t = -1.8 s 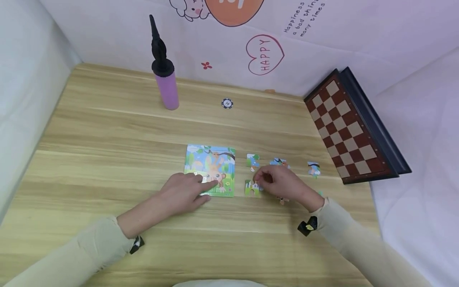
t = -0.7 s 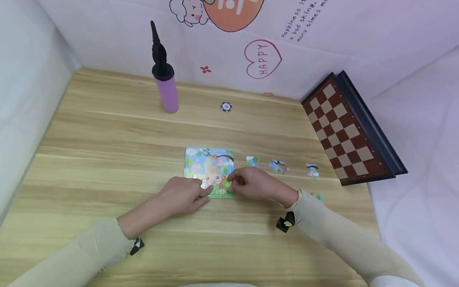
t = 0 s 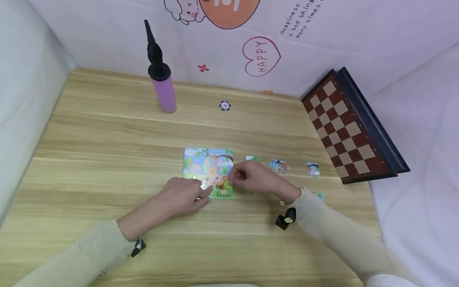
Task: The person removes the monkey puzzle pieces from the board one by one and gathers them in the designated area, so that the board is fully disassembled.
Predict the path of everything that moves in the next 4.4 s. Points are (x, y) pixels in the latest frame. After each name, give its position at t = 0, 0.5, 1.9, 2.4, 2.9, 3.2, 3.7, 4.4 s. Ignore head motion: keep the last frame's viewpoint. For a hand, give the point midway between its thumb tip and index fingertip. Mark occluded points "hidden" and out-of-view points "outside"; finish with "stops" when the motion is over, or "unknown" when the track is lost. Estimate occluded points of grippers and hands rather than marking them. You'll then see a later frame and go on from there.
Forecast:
green corner puzzle piece with orange patch: (224, 188) (302, 214) (321, 225) (321, 225) hidden hidden hidden hidden
left hand: (215, 198) (215, 200) (216, 198) (215, 197) (200, 194) (198, 195) (195, 195) (194, 198)
right hand: (235, 183) (310, 210) (322, 208) (265, 171) (221, 175) (217, 181) (218, 185) (222, 186)

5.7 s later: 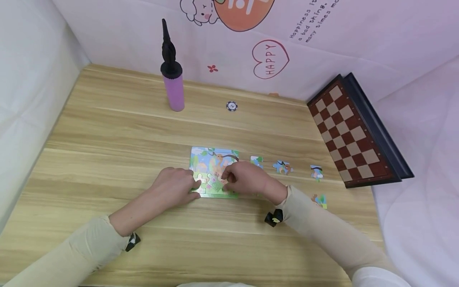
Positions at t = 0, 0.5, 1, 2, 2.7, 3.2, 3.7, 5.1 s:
green edge puzzle piece with pink flower: (214, 188) (215, 187) (219, 185) (287, 233) (289, 224) stops
right hand: (227, 185) (230, 188) (233, 184) (297, 228) (298, 219) (296, 217) (244, 184) (210, 184)

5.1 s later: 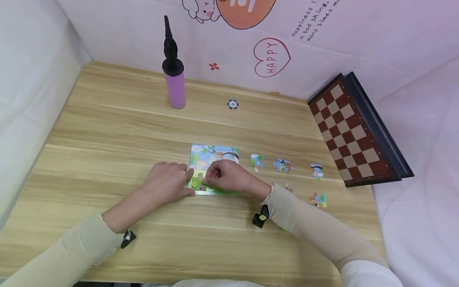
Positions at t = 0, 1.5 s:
green corner puzzle piece with yellow flower: (199, 183) (255, 215)
right hand: (210, 181) (268, 213)

